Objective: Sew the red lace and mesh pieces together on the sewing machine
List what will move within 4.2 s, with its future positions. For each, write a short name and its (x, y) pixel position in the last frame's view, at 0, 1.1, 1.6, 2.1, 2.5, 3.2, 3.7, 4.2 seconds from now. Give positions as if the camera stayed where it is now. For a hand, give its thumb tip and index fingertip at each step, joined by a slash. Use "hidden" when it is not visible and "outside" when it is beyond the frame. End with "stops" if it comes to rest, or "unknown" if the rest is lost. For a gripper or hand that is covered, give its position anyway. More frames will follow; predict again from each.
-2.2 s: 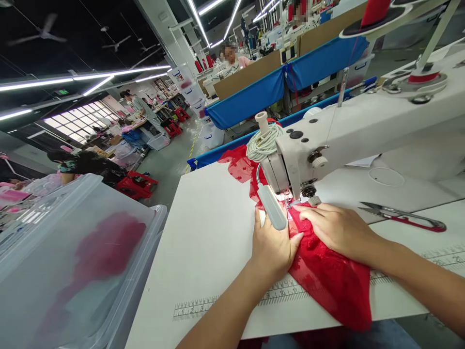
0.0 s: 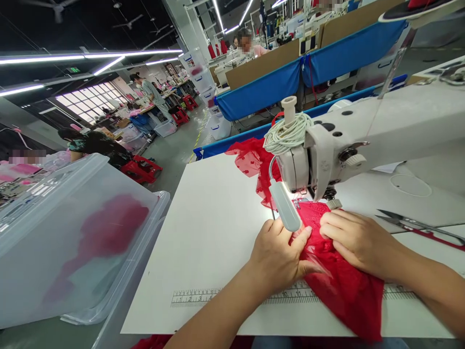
red lace and mesh garment: (331, 262) (331, 255) (331, 258) (330, 257) (330, 256) (331, 254) (333, 251) (323, 240)
left hand: (328, 274)/(308, 228) (321, 263)/(304, 232) (327, 268)/(314, 232) (323, 267)/(311, 233) (326, 268)/(311, 234) (324, 267)/(309, 226) (316, 271)/(312, 278) (316, 262)/(313, 279)
right hand: (335, 234)/(330, 245) (329, 224)/(315, 230) (331, 230)/(324, 242) (336, 229)/(324, 237) (335, 229)/(323, 237) (333, 221)/(317, 228) (380, 257)/(331, 247) (351, 241)/(336, 246)

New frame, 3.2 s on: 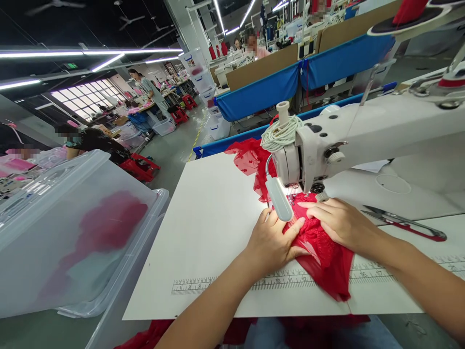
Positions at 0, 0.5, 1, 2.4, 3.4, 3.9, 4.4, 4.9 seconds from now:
red lace and mesh garment: (320, 244) (322, 242) (313, 231) (322, 213) (315, 233) (314, 236) stops
left hand: (313, 256)/(301, 220) (306, 259)/(302, 266) (305, 250)/(303, 266) (304, 226)/(289, 218) (286, 218)/(287, 230) (290, 225)/(299, 220) (290, 227)/(299, 220) (286, 226)/(298, 217)
right hand: (322, 215)/(308, 222) (363, 246)/(319, 238) (338, 233)/(324, 238) (323, 208)/(333, 215) (322, 223)/(309, 229) (317, 225)/(316, 229) (322, 223)/(315, 228) (322, 221)/(311, 224)

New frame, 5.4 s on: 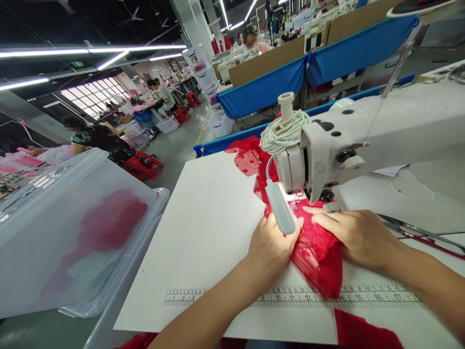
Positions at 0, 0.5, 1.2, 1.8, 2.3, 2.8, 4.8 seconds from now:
red lace and mesh garment: (316, 242) (316, 244) (317, 244) (315, 242) (318, 244) (317, 244) (302, 234)

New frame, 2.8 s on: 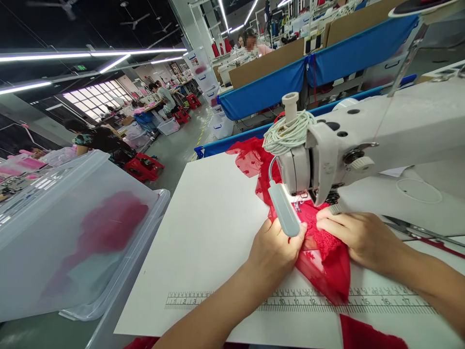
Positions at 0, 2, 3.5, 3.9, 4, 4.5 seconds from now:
red lace and mesh garment: (321, 246) (306, 236) hidden hidden hidden (306, 245)
right hand: (338, 229)/(321, 233) (325, 241)/(313, 231) unknown

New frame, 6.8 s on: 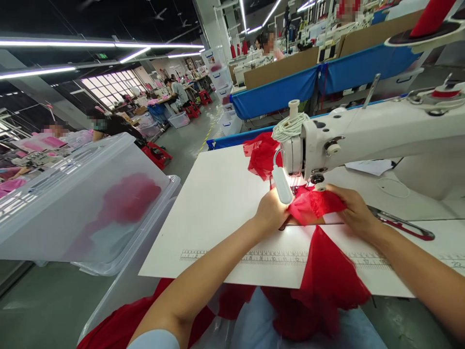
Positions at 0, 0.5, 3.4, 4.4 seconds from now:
red lace and mesh garment: (312, 204) (309, 219) stops
left hand: (290, 204)/(285, 213) (290, 205)/(290, 216) (284, 215)/(297, 204) (286, 213)/(297, 208)
right hand: (319, 198)/(317, 203) (314, 212)/(309, 218) (320, 209)/(304, 209) (325, 206)/(314, 213)

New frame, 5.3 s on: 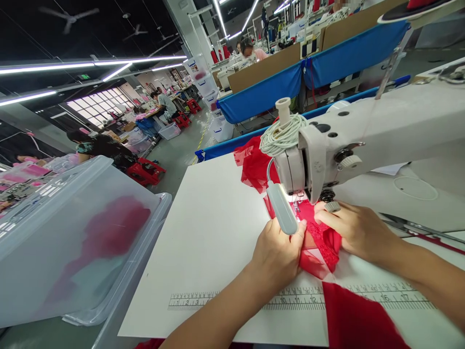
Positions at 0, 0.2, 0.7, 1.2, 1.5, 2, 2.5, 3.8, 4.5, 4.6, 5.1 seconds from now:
red lace and mesh garment: (317, 238) (317, 238) (318, 234) (310, 219) (309, 221) (311, 216) (310, 222) (316, 233) (315, 229) (315, 228) (311, 226)
left hand: (300, 246)/(303, 220) (314, 253)/(303, 224) (293, 238)/(300, 250) (294, 237)/(301, 238) (307, 230)/(290, 237) (307, 231)/(286, 232) unknown
right hand: (335, 220)/(327, 231) (336, 220)/(325, 230) (342, 229)/(319, 229) (319, 226)/(321, 234) (319, 225)/(320, 232) (331, 215)/(324, 223) (335, 220)/(321, 221) (345, 240)/(327, 242) (346, 233)/(320, 232) (345, 232)/(319, 229) (341, 230)/(327, 239)

